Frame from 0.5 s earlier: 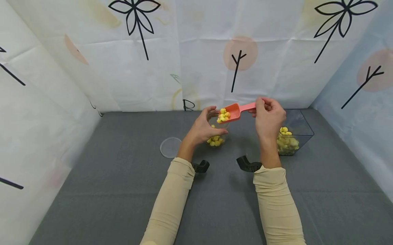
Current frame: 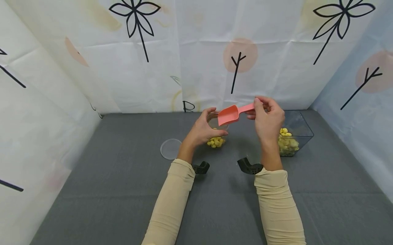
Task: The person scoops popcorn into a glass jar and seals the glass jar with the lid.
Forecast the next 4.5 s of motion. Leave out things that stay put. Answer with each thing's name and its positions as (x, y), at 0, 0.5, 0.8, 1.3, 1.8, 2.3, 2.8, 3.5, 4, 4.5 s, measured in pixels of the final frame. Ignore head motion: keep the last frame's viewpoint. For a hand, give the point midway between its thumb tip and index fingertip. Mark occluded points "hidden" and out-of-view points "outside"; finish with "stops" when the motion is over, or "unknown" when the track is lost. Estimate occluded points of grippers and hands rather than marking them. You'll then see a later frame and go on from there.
pink plastic scoop: (234, 113) (234, 113) (235, 113) (242, 109) (252, 107) (274, 103) (290, 104) (300, 113) (299, 119) (292, 122)
left hand: (221, 120) (221, 120) (222, 120) (222, 118) (223, 112) (238, 114) (263, 115) (278, 119) (283, 121) (286, 122)
right hand: (255, 97) (256, 100) (258, 100) (267, 98) (279, 98) (305, 94) (324, 95) (328, 97) (308, 102) (298, 106)

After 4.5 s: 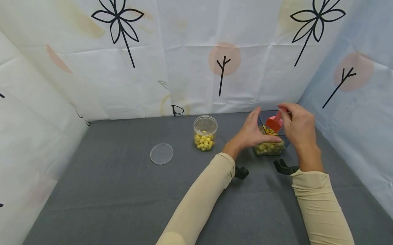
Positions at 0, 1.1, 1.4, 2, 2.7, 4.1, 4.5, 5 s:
right hand: (281, 106) (283, 110) (283, 110) (289, 111) (288, 112) (290, 112) (298, 112) (303, 112)

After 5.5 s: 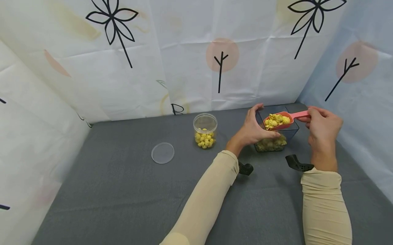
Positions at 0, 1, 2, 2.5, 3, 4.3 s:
pink plastic scoop: (286, 119) (287, 113) (265, 105) (247, 105) (231, 105) (223, 111)
left hand: (271, 118) (268, 114) (245, 102) (224, 103) (212, 106) (210, 119)
right hand: (310, 106) (314, 101) (291, 92) (270, 92) (254, 94) (244, 99)

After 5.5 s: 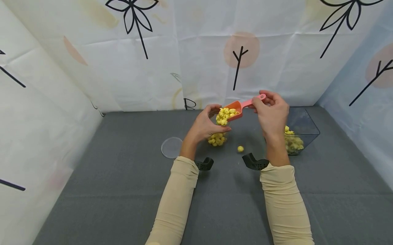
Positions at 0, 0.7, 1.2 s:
right hand: (257, 93) (249, 93) (251, 93)

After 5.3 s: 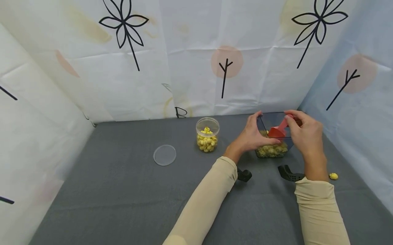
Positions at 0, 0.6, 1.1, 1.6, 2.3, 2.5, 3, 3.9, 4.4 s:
pink plastic scoop: (279, 130) (277, 133) (275, 132) (274, 132) (283, 129) (285, 128) (288, 126) (290, 126) (294, 123)
right hand: (286, 113) (285, 115) (284, 117) (286, 115) (305, 114) (307, 115) (314, 117) (313, 118) (319, 117)

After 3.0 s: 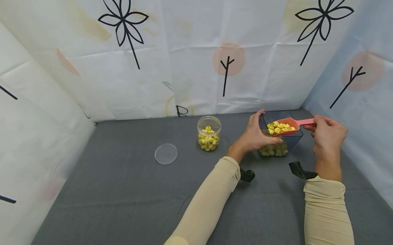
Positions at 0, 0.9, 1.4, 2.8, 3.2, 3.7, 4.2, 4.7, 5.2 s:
pink plastic scoop: (291, 125) (293, 125) (297, 122) (283, 109) (265, 105) (244, 105) (233, 108) (230, 112) (229, 113)
right hand: (317, 115) (316, 116) (323, 116) (308, 101) (289, 97) (266, 97) (254, 100) stops

